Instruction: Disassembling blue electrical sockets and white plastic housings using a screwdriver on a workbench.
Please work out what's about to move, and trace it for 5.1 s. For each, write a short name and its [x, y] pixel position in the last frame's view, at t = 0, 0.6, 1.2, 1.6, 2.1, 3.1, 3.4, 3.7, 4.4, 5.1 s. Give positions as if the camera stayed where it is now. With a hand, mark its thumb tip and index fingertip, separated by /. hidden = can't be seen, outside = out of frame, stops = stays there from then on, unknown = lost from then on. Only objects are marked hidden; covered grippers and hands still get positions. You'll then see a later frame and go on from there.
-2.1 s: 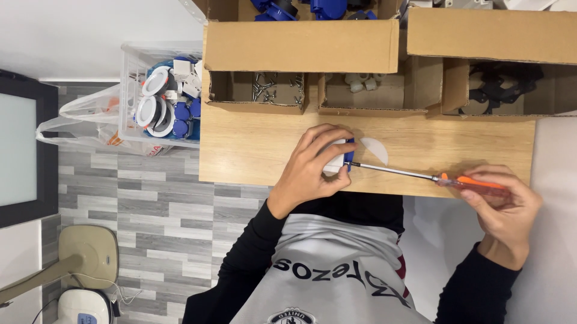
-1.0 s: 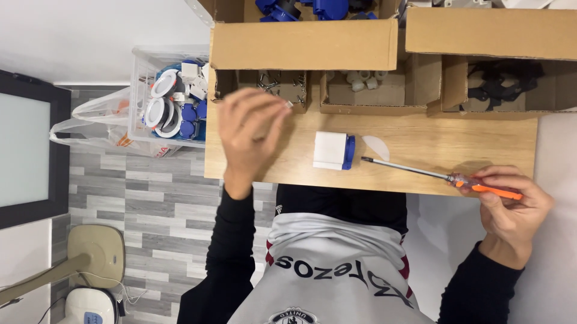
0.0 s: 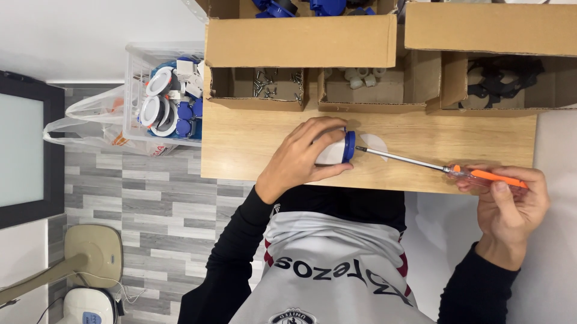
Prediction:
orange-handled screwdriver: [446, 169] [437, 175] [430, 179] [434, 177] [432, 176] [433, 176] [432, 176] stops
left hand: [353, 166]/[342, 137] [348, 160]/[347, 145] [343, 158]/[352, 147] [340, 155]/[354, 147] [338, 155]/[353, 146] [343, 156]/[353, 145] [346, 158]/[354, 145] [343, 159]/[354, 148] [346, 161]/[357, 152] [347, 161]/[355, 149]
right hand: [497, 180]/[499, 173] [488, 186]/[489, 177] [475, 181]/[467, 179] [479, 183]/[470, 177] [477, 183]/[473, 174] [467, 194]/[475, 188] [465, 194]/[471, 192] [463, 191]/[469, 191] [458, 187]/[464, 178] [456, 190]/[467, 178]

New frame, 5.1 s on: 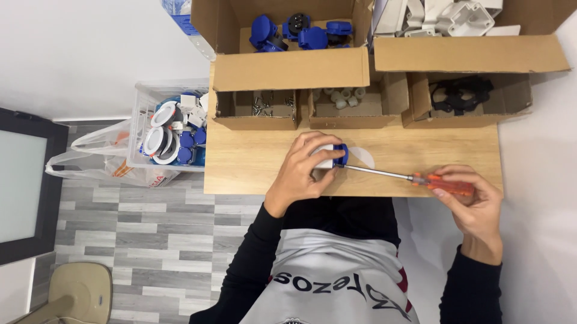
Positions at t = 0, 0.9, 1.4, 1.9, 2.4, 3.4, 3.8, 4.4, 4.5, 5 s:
right hand: [436, 191]/[444, 179] [442, 182]/[442, 174] [443, 177]/[440, 172] [445, 175]/[438, 171] [442, 180]/[439, 168] [433, 186]/[446, 172] [437, 180]/[443, 171] stops

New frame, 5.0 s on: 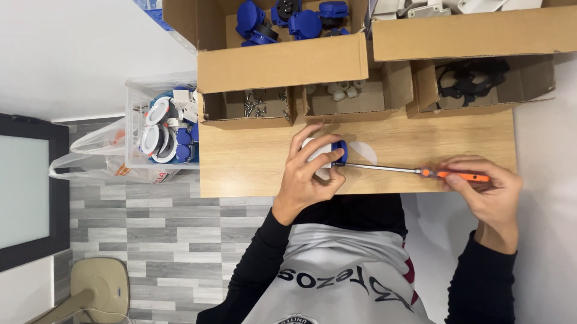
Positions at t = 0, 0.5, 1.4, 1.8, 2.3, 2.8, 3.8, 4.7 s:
orange-handled screwdriver: [418, 171] [419, 171] [421, 170] [421, 169] [423, 171] [429, 175] [454, 168] [439, 168]
small metal screw: hidden hidden hidden [336, 165] [336, 165] [339, 165] [266, 105] hidden
left hand: [331, 166]/[341, 157] [331, 165]/[341, 156] [331, 165]/[341, 156] [332, 163]/[340, 156] [334, 163]/[341, 156] [339, 163]/[340, 157] [267, 114]/[262, 111] [342, 172]/[331, 146]
right hand: [447, 177]/[450, 168] [450, 170]/[451, 164] [454, 169]/[451, 160] [449, 178]/[459, 165] [451, 181]/[459, 173] [457, 187]/[466, 181] [474, 192]/[497, 182] [485, 172]/[496, 164]

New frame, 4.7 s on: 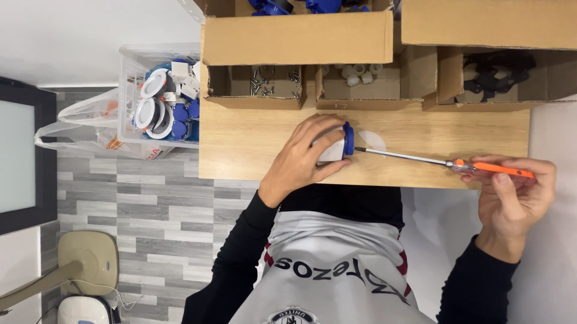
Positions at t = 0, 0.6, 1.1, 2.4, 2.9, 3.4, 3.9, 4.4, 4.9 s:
orange-handled screwdriver: [449, 164] [434, 167] [432, 168] [426, 171] stops
left hand: [352, 162]/[344, 133] [348, 158]/[345, 145] [347, 158]/[347, 146] [344, 158]/[352, 147] [345, 158]/[353, 147] [344, 158]/[352, 147] [344, 158]/[351, 149] [343, 159]/[350, 150] [340, 160]/[349, 153]
right hand: [498, 171]/[510, 164] [481, 173]/[491, 166] [478, 169]/[479, 166] [451, 187]/[467, 169] [456, 182]/[467, 169] [457, 178]/[462, 169] [459, 171]/[457, 165] [451, 181]/[458, 164] [450, 184]/[467, 170]

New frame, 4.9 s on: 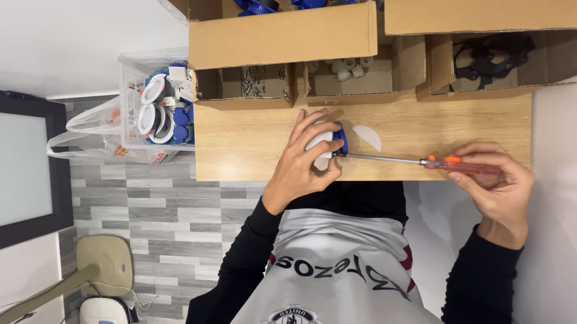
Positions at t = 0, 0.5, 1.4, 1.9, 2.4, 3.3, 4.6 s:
orange-handled screwdriver: [423, 162] [422, 163] [428, 161] [442, 163] [430, 138] [419, 134] [424, 140]
blue electrical socket: [341, 140] [340, 139] [340, 140] [338, 137] [337, 142] [341, 148] [367, 173]
white plastic housing: [320, 145] [320, 145] [321, 143] [317, 140] [315, 142] [323, 150] [343, 173]
small metal screw: hidden [336, 154] [340, 153] [344, 152] [256, 83] hidden hidden
left hand: [332, 157]/[340, 150] [331, 156]/[340, 149] [336, 154]/[339, 151] [343, 152]/[340, 153] [259, 90]/[252, 91] [348, 165]/[350, 127] [374, 202]/[366, 171]
right hand: [448, 176]/[465, 161] [453, 170]/[464, 157] [469, 160]/[462, 151] [492, 170]/[487, 160] [468, 143]/[468, 139] [437, 145]/[445, 135] [388, 156]/[380, 152]

